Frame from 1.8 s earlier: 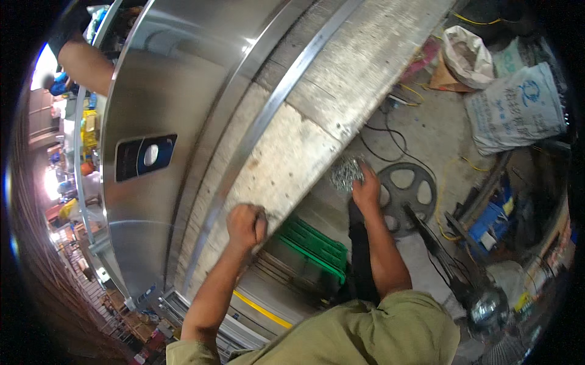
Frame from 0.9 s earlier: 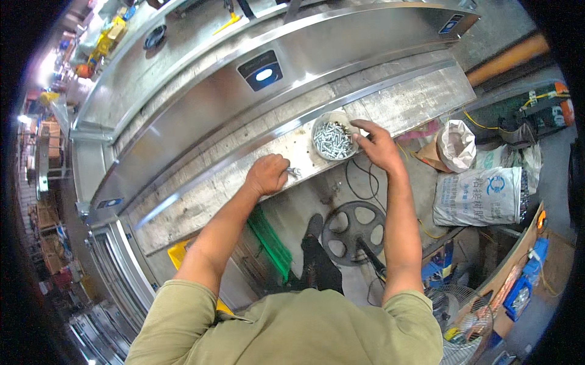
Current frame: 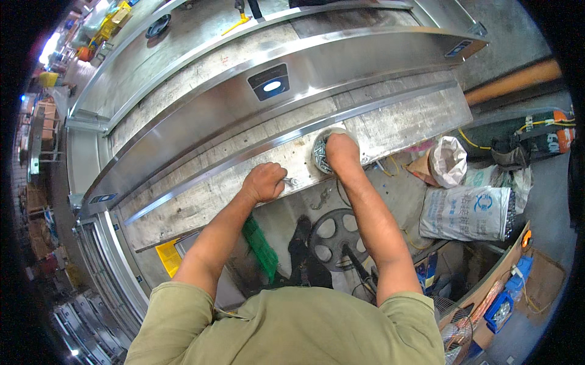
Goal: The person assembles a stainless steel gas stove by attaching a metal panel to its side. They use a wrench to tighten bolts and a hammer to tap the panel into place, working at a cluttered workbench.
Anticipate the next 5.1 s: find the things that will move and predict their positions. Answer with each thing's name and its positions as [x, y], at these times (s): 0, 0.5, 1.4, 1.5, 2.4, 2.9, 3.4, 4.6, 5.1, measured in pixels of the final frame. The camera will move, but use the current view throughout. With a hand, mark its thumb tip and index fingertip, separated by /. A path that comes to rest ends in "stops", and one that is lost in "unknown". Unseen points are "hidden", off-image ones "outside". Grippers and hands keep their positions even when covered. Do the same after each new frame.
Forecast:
clear plastic tub of bolts: [327, 152] [327, 152] [327, 152] [327, 152] [348, 164] [337, 185] [307, 101] hidden hidden
silver combination wrench: [288, 181] [290, 179] [292, 179] [291, 178] [283, 178] [233, 182] hidden [288, 254] [321, 304]
left hand: [281, 183]/[281, 176] [284, 182]/[283, 176] [285, 181]/[283, 175] [285, 181]/[284, 175] [275, 180]/[276, 172] [237, 181]/[235, 173] [236, 182]/[233, 171] [287, 258]/[283, 250] [270, 303]/[266, 295]
right hand: [332, 145]/[332, 146] [337, 143]/[338, 142] [340, 141]/[342, 142] [339, 143]/[341, 143] [365, 173]/[367, 176] [340, 192]/[341, 194] [305, 104]/[306, 108] [301, 286]/[301, 279] outside/[382, 364]

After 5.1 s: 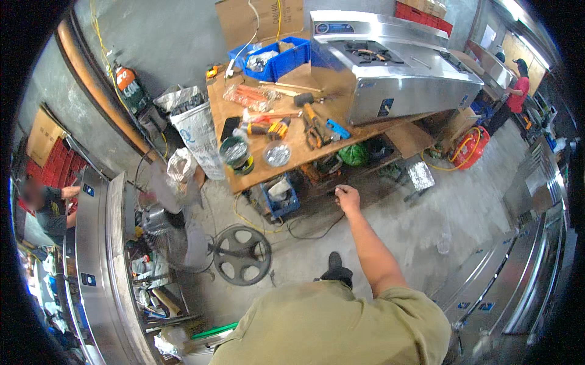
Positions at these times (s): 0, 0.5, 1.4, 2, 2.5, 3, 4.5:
silver combination wrench: [213, 285] [265, 260] hidden hidden [262, 253] [260, 237] [369, 118]
small silver bolt: [339, 187] [358, 100] [366, 103] [364, 101] [365, 98] [362, 98] [355, 102]
left hand: [242, 329]/[238, 330] [270, 261]/[262, 260] [270, 236]/[264, 240] [271, 245]/[266, 251] [268, 255]/[263, 259] [267, 241]/[262, 245] [362, 119]/[356, 117]
right hand: [336, 189]/[336, 190] [355, 104]/[358, 104] [365, 103]/[370, 105] [368, 102]/[365, 105] [366, 100]/[369, 104] [363, 102]/[367, 104] [375, 120]/[369, 115]

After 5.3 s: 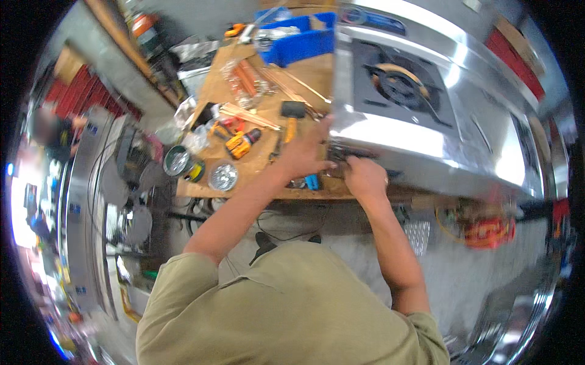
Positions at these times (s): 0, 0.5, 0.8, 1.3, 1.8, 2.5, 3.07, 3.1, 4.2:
silver combination wrench: [342, 159] [358, 165] [341, 172] [351, 172] [343, 171] [353, 167] [363, 173] [362, 173] [356, 171]
left hand: [328, 165]/[328, 117] [339, 163]/[340, 115] [340, 163]/[340, 115] [333, 160]/[332, 115] [334, 159]/[329, 115] [337, 159]/[318, 137] [348, 165]/[339, 145] [349, 166]/[339, 146] [348, 167]/[341, 164]
right hand: [345, 165]/[351, 167] [349, 164]/[351, 162] [340, 163]/[338, 159] [344, 168]/[347, 164] [335, 170]/[335, 165] [350, 173]/[353, 162] [355, 172]/[357, 164] [355, 172]/[357, 164] [347, 165]/[349, 160]

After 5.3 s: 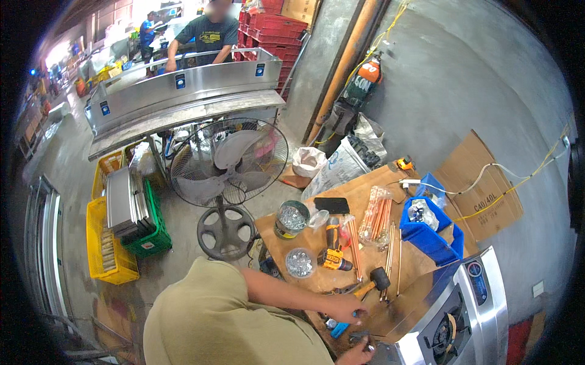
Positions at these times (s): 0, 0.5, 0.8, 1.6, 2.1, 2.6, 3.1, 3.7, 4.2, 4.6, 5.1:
silver combination wrench: [368, 345] [370, 354] [368, 357] [363, 354] [364, 355] [345, 349] [365, 354] [365, 358] [364, 362] [342, 351] [366, 358]
left hand: [357, 325]/[367, 313] [373, 340]/[415, 333] [372, 339]/[409, 331] [369, 332]/[405, 331] [372, 335]/[410, 334] [372, 335]/[409, 334] [370, 335]/[406, 333] [364, 336]/[406, 329] [364, 341]/[408, 332] [366, 339]/[411, 330] [381, 330]/[416, 328]
right hand: [365, 338]/[368, 337] [373, 347]/[372, 350] [372, 347]/[371, 350] [367, 345]/[368, 348] [369, 346]/[368, 350] [373, 350]/[364, 345] [369, 346]/[368, 350] [369, 348]/[361, 347] [369, 349]/[365, 351] [373, 352]/[369, 347] [369, 346]/[368, 349]

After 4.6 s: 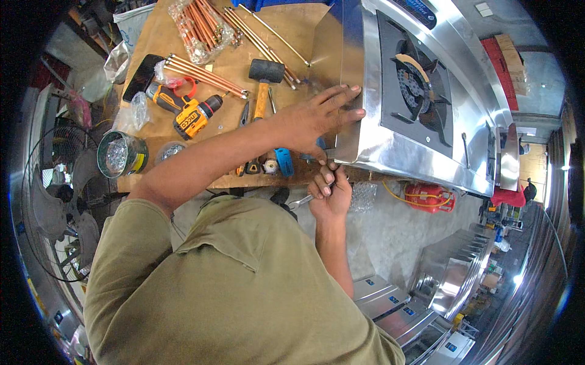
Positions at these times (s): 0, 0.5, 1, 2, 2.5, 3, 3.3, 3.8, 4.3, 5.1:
silver combination wrench: [311, 196] [343, 174] [334, 185] [326, 185] [346, 179] [350, 169] [339, 172] [343, 180] [354, 183] [343, 169]
left hand: [321, 156]/[364, 112] [324, 143]/[370, 110] [323, 150]/[357, 103] [326, 157]/[338, 116] [325, 165]/[337, 119] [335, 165]/[338, 115] [334, 165]/[336, 112] [321, 160]/[337, 117] [325, 164]/[339, 122] [332, 166]/[340, 124]
right hand: [344, 165]/[333, 165] [332, 160]/[336, 162] [343, 161]/[333, 163] [324, 179]/[330, 170] [336, 171]/[343, 167] [354, 168]/[348, 162] [350, 172]/[344, 166] [333, 171]/[342, 169] [343, 174]/[350, 171] [352, 168]/[348, 164]

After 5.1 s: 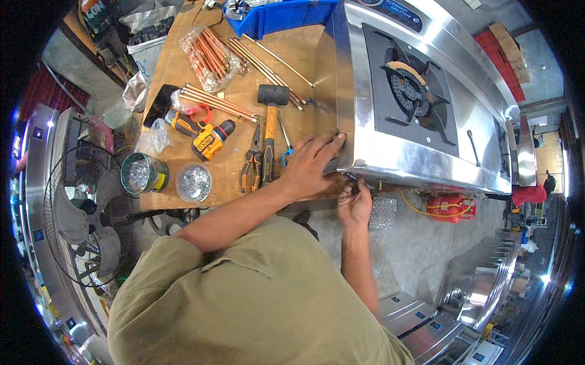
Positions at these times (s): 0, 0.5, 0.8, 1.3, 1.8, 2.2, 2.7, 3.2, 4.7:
silver combination wrench: [353, 182] [360, 194] [378, 184] [379, 196] [371, 184] [365, 183] [354, 185] [353, 182] [355, 197]
right hand: [361, 180]/[357, 177] [348, 183]/[356, 181] [365, 178]/[367, 176] [371, 193]/[374, 190] [354, 179]/[358, 177] [370, 184]/[366, 181] [346, 181]/[352, 178] [360, 178]/[355, 172] [343, 183]/[350, 178]

